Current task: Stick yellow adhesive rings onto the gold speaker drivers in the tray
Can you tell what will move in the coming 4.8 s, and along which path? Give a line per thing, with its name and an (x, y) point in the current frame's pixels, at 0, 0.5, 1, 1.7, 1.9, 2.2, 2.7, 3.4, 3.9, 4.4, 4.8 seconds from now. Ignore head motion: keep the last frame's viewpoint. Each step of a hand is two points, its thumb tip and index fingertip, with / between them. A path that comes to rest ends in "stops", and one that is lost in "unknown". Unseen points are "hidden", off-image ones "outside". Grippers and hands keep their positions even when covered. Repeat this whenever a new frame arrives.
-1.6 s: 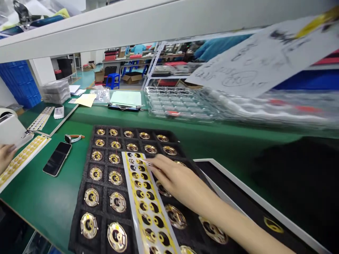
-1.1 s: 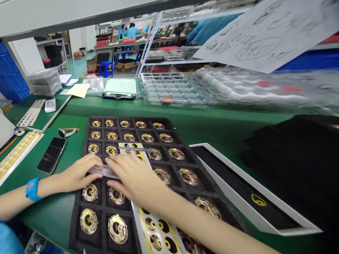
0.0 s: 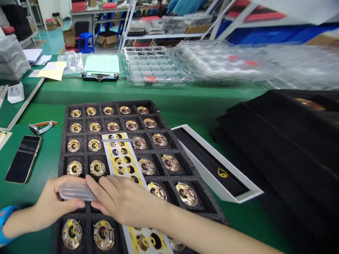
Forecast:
clear plastic tweezer case: (77, 192) (82, 185) (92, 172) (89, 162) (83, 157) (83, 157) (86, 164) (85, 167) (27, 166) (49, 162) (49, 162)
long silver tweezers: hidden hidden (94, 177) (92, 169) (88, 162) (89, 159) (90, 168) (95, 167) (109, 142) (122, 130) (141, 120)
left hand: (86, 205)/(87, 187) (85, 182)/(89, 182) (72, 162)/(86, 170) (71, 160)/(82, 165) (74, 166)/(82, 161) (75, 170)/(82, 160) (79, 175)/(85, 162) (76, 181)/(82, 164) (32, 179)/(30, 166) (23, 191)/(30, 174) (100, 151)/(101, 151)
right hand: (91, 206)/(87, 178) (94, 191)/(88, 175) (113, 168)/(115, 179) (112, 150)/(116, 162) (112, 149)/(120, 155) (111, 152)/(111, 153) (110, 161)/(109, 165) (111, 161)/(119, 168) (129, 142)/(133, 143) (144, 124)/(145, 129) (167, 111)/(168, 121)

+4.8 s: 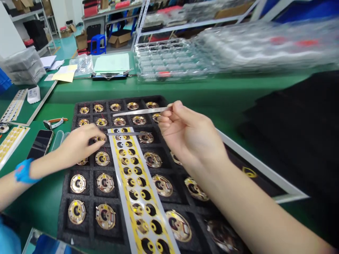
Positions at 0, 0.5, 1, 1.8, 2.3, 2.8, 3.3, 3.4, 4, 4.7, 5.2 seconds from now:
metal tweezers: (126, 134) (127, 118) (61, 148) (65, 147) stops
long silver tweezers: (143, 111) (160, 102) (136, 119) (123, 144) (134, 137) (144, 131) (161, 128) (169, 135) (172, 144) (166, 150) (169, 146)
left hand: (104, 141)/(106, 142) (130, 117)/(126, 121) (66, 141)/(56, 146) (101, 167)/(94, 182) (60, 162)/(55, 173) (59, 160)/(51, 173) (98, 162)/(94, 168) (105, 158)/(105, 161) (113, 149)/(121, 152) stops
right hand: (167, 101)/(171, 110) (183, 94)/(188, 104) (155, 108)/(161, 115) (125, 135)/(121, 144) unknown

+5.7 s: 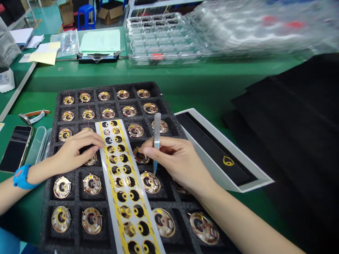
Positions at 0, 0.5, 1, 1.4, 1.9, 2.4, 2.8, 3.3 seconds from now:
left hand: (97, 149)/(105, 150) (97, 148)/(105, 150) (105, 170)/(116, 165) (106, 170)/(118, 160) stops
right hand: (137, 148)/(143, 157) (142, 149)/(143, 155) (138, 146)/(134, 147) (132, 142)/(129, 141) (131, 143)/(127, 144) (129, 147)/(128, 148) stops

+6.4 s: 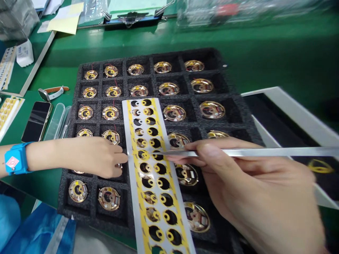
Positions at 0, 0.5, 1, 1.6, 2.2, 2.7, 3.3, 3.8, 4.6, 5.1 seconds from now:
long silver tweezers: (246, 152) (243, 154) (209, 156) (176, 152) (161, 158) (163, 161) (167, 162) (167, 167) (203, 132) (205, 129)
yellow adhesive ring: (143, 155) (141, 156) (125, 164) (113, 163) (113, 163) (115, 164) (117, 166) (118, 165) (111, 163) (111, 163)
left hand: (111, 166)/(105, 170) (113, 162)/(109, 162) (115, 148)/(118, 150) (103, 194)/(107, 183) (102, 192)/(107, 186) (100, 192)/(107, 185) (103, 193)/(108, 181) (105, 195)/(116, 180) (103, 202)/(113, 174) (100, 194)/(109, 177)
right hand: (192, 148)/(191, 148) (188, 146)/(181, 156) (163, 152)/(160, 162) (139, 154)/(135, 160) (141, 159)/(138, 162) (141, 159)/(138, 168) (139, 159)/(137, 161) (136, 165)/(128, 157) (178, 125)/(171, 147) (181, 121)/(168, 130)

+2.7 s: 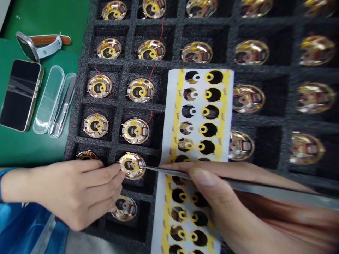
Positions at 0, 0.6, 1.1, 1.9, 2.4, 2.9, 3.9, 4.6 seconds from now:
long silver tweezers: (244, 186) (248, 187) (258, 203) hidden hidden hidden hidden hidden
left hand: (112, 205)/(118, 191) (114, 202)/(119, 183) (118, 208)/(131, 184) (110, 208)/(127, 176) (112, 210)/(123, 183) (206, 166)/(189, 165) (148, 173)/(182, 155) (146, 172)/(186, 155)
right hand: (184, 168)/(179, 184) (178, 167)/(174, 170) (168, 173)/(168, 169) unknown

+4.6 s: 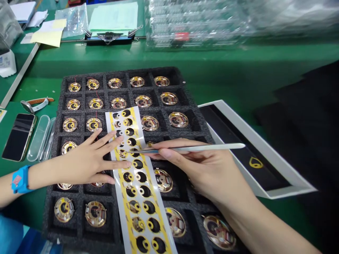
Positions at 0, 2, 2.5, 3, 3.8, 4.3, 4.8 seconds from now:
long silver tweezers: (188, 149) hidden hidden (163, 239) (159, 225) (157, 218) (155, 221)
yellow adhesive ring: (122, 153) hidden hidden (99, 211) (102, 212) stops
left hand: (112, 182)/(131, 164) (111, 205)/(100, 203) (99, 232)/(93, 212) outside/(93, 222) stops

